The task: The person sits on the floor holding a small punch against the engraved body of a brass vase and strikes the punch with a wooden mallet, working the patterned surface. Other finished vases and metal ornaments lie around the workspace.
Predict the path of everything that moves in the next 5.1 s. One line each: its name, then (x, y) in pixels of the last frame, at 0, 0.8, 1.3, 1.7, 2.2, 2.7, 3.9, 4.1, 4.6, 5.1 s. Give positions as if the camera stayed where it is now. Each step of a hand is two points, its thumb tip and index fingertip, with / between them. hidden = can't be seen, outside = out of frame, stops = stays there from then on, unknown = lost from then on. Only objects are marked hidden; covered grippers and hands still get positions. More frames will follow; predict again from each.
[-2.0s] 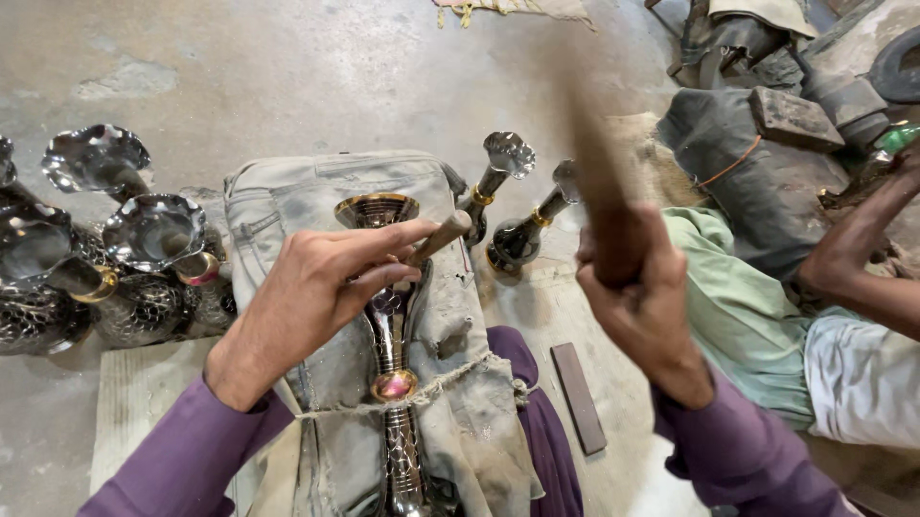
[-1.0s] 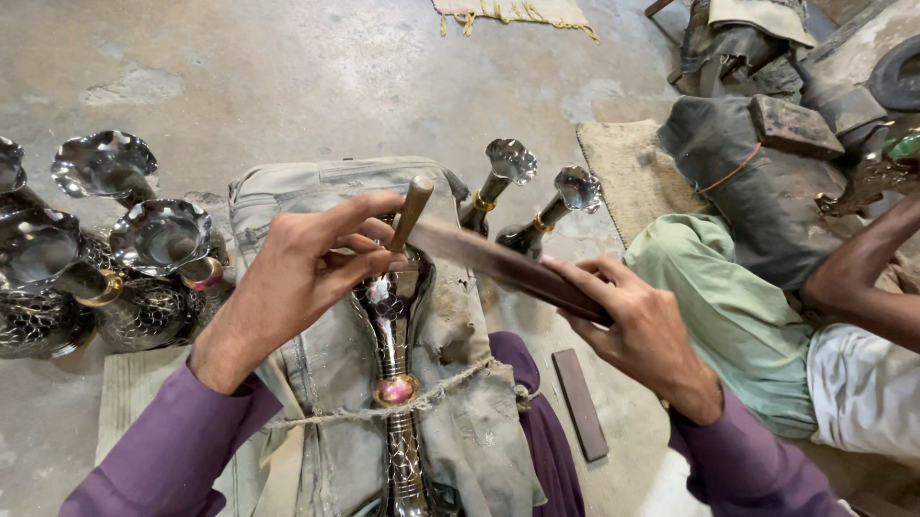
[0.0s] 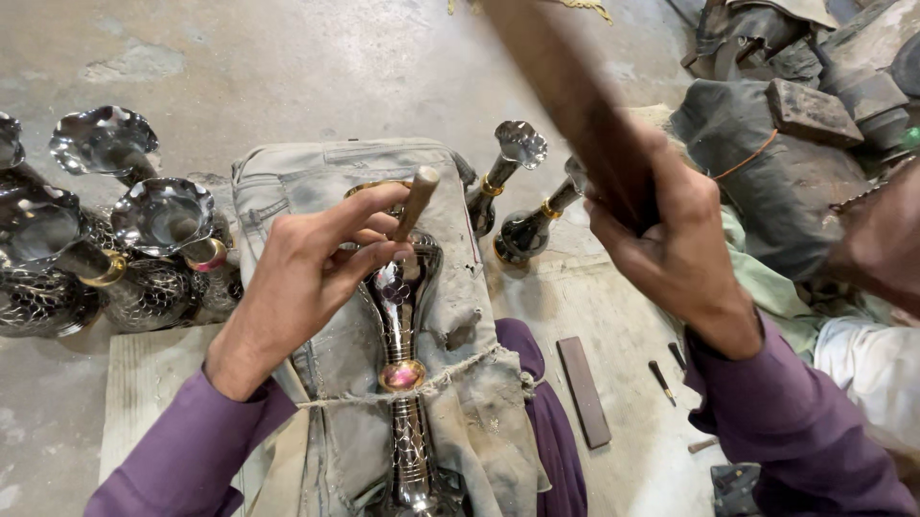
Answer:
small metal punch: (413, 208) (372, 205) (338, 215) (375, 215) (428, 250) (367, 257) (312, 276) (401, 216) (462, 220) (469, 228)
flat wooden mallet stick: (575, 101) (512, 72) (412, 71) (440, 147) (508, 177) (559, 272) (603, 348) (626, 335) (575, 246) (611, 221)
left hand: (399, 250)/(410, 183) (387, 242)/(362, 185) (374, 244)/(330, 195) (388, 252)/(366, 198) (408, 278)/(435, 232) (374, 275)/(378, 233) (333, 313)/(302, 260) (393, 250)/(401, 193) (430, 257)/(466, 212) (434, 262)/(477, 217)
right hand: (587, 191)/(600, 115) (574, 160)/(542, 75) (526, 136)/(467, 49) (556, 150)/(514, 98) (608, 244)/(612, 190) (589, 323)/(597, 285) (522, 418)/(548, 385) (496, 399)/(519, 378) (540, 352)/(567, 299) (560, 326)/(584, 284)

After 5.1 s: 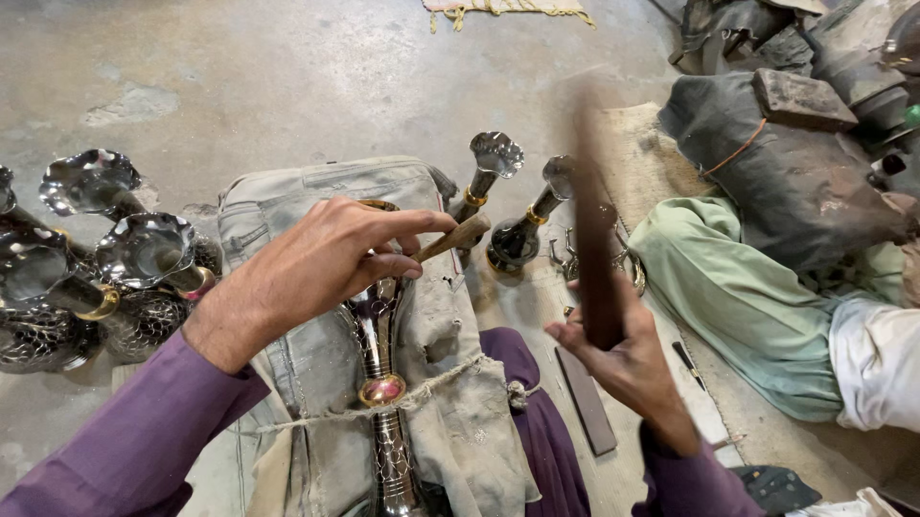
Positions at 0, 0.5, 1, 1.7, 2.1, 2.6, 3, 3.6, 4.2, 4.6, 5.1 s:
small metal punch: (448, 240) (448, 247) (443, 241) (396, 232) (364, 238) (365, 247) (394, 245) (429, 260) (426, 250) (436, 243) (439, 255)
flat wooden mallet stick: (594, 223) (590, 240) (606, 202) (509, 147) (431, 171) (409, 143) (461, 161) (537, 246) (536, 269) (521, 289) (611, 217)
left hand: (416, 276)/(456, 229) (414, 281)/(453, 231) (409, 279)/(447, 223) (390, 267)/(386, 210) (377, 269)/(354, 222) (378, 274)/(351, 227) (385, 276)/(389, 221) (405, 297)/(427, 241) (405, 282)/(440, 243) (405, 277)/(440, 225) (402, 287)/(447, 241)
right hand: (550, 331)/(571, 288) (547, 328)/(569, 292) (565, 312)/(588, 277) (567, 242)/(598, 153) (564, 211)/(513, 143) (545, 211)/(512, 148) (573, 233)/(564, 177) (573, 304)/(575, 247) (569, 340)/(575, 297) (558, 342)/(551, 281) (592, 285)/(627, 231)

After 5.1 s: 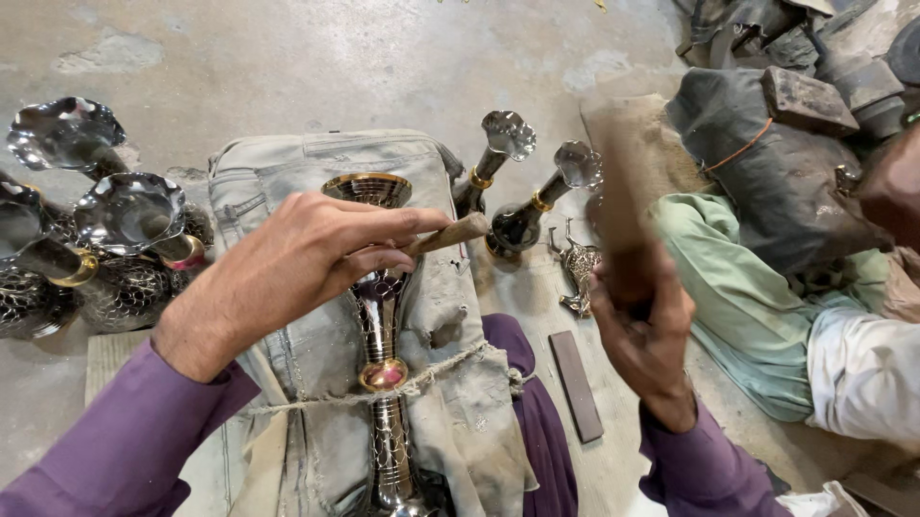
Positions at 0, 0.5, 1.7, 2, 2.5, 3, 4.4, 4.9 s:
small metal punch: (447, 237) (429, 233) (380, 228) (348, 227) (325, 244) (322, 252) (430, 295) (397, 227)
flat wooden mallet stick: (622, 208) (591, 177) (456, 168) (406, 148) (374, 166) (392, 182) (529, 307) (516, 257)
left hand: (407, 269)/(456, 223) (400, 267)/(432, 213) (370, 258)/(369, 201) (358, 254)/(339, 201) (359, 263)/(316, 227) (359, 269)/(312, 233) (390, 301)/(436, 284) (382, 266)/(401, 202)
right hand: (597, 277)/(639, 223) (614, 260)/(646, 194) (583, 181)/(542, 124) (555, 150)/(496, 89) (476, 137)/(386, 104) (494, 150)/(414, 127) (573, 288)/(573, 271) (564, 302)/(548, 238)

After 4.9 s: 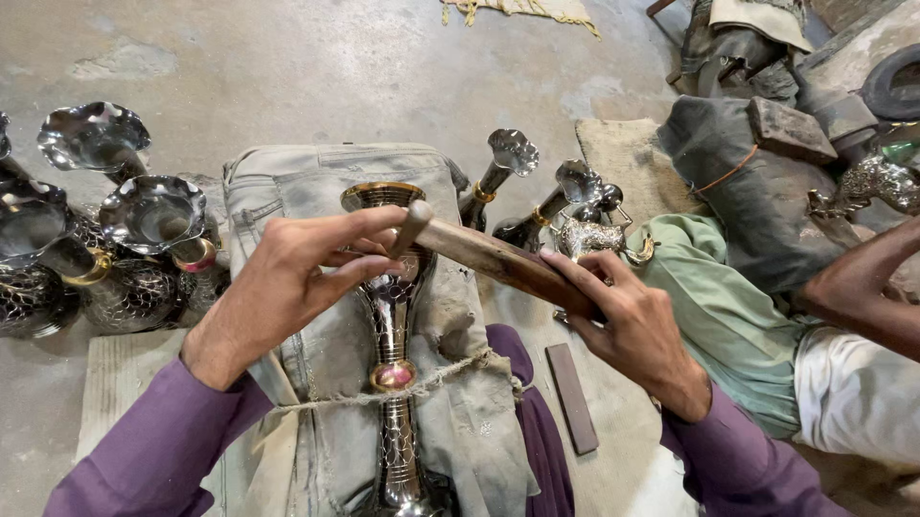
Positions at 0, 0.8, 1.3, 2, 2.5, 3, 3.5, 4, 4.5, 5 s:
small metal punch: (407, 236) (423, 244) (407, 248) (396, 245) (363, 250) (327, 261) (306, 276) (308, 289) (320, 274) (373, 258)
flat wooden mallet stick: (517, 269) (508, 211) (488, 209) (469, 203) (474, 89) (382, 146) (305, 203) (264, 238) (340, 209) (438, 203)
left hand: (391, 273)/(413, 212) (401, 280)/(423, 222) (386, 275)/(401, 221) (382, 276)/(388, 223) (365, 277)/(354, 225) (361, 278)/(326, 242) (354, 281)/(314, 261) (360, 289)/(316, 271) (358, 283)/(328, 261) (387, 280)/(382, 243)
right hand: (563, 314)/(549, 251) (615, 238)/(591, 181) (605, 215)/(564, 167) (573, 224)/(529, 175) (553, 171)/(553, 75) (495, 149)/(431, 87) (351, 193)/(312, 136) (340, 199)/(268, 145) (405, 194)/(348, 142) (525, 205)/(486, 158)

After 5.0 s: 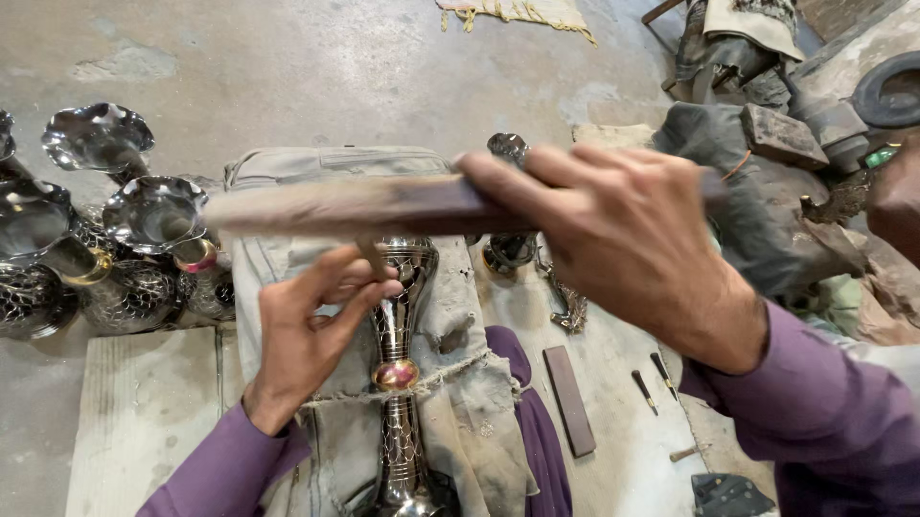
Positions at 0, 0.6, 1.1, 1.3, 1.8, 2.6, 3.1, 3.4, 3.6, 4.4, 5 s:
small metal punch: (374, 260) (410, 268) (420, 289) (441, 291) (434, 298) (366, 253) (368, 269) (360, 262) (362, 263) (341, 262) (411, 267)
flat wooden mallet stick: (438, 205) (500, 231) (531, 294) (551, 303) (545, 309) (509, 253) (500, 220) (448, 206) (460, 208) (402, 190) (636, 271)
left hand: (387, 282)/(383, 245) (392, 293)/(402, 242) (407, 304)/(442, 289) (401, 304)/(442, 275) (399, 313)/(443, 289) (365, 279)/(372, 231) (367, 284)/(376, 250) (367, 285)/(363, 244) (366, 281)/(359, 242) (362, 283)/(341, 243) (399, 295)/(413, 247)
right hand: (525, 208)/(486, 162) (607, 252)/(575, 202) (592, 297)/(589, 270) (588, 305)/(593, 283) (599, 311)/(592, 287) (574, 297)/(549, 232) (593, 206)/(555, 169) (550, 199)/(498, 152) (525, 201)/(471, 159) (471, 176)/(398, 141) (491, 377)/(524, 335)

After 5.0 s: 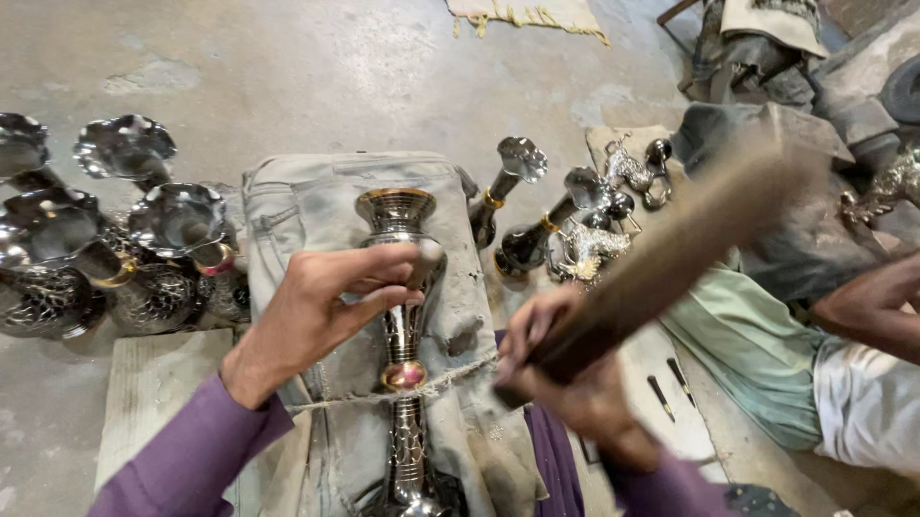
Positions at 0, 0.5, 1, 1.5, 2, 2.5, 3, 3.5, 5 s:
small metal punch: (421, 270) (467, 300) (464, 307) (380, 269) (374, 280) (406, 268) (449, 273) (451, 291) (338, 266)
flat wooden mallet stick: (647, 273) (610, 269) (572, 319) (530, 271) (471, 227) (468, 219) (515, 241) (559, 279) (389, 168)
left hand: (409, 298)/(423, 250) (425, 310)/(466, 292) (423, 311)/(467, 296) (386, 291)/(373, 240) (388, 293)/(367, 254) (396, 292)/(396, 245) (424, 303)/(449, 252) (409, 305)/(449, 283) (372, 294)/(342, 260)
right hand: (500, 379)/(534, 337) (559, 354)/(604, 321) (573, 360)/(598, 324) (565, 329)/(571, 269) (581, 207)/(512, 147) (578, 218)/(537, 160) (588, 284)/(593, 231) (595, 325)/(604, 280) (474, 140)/(397, 108)

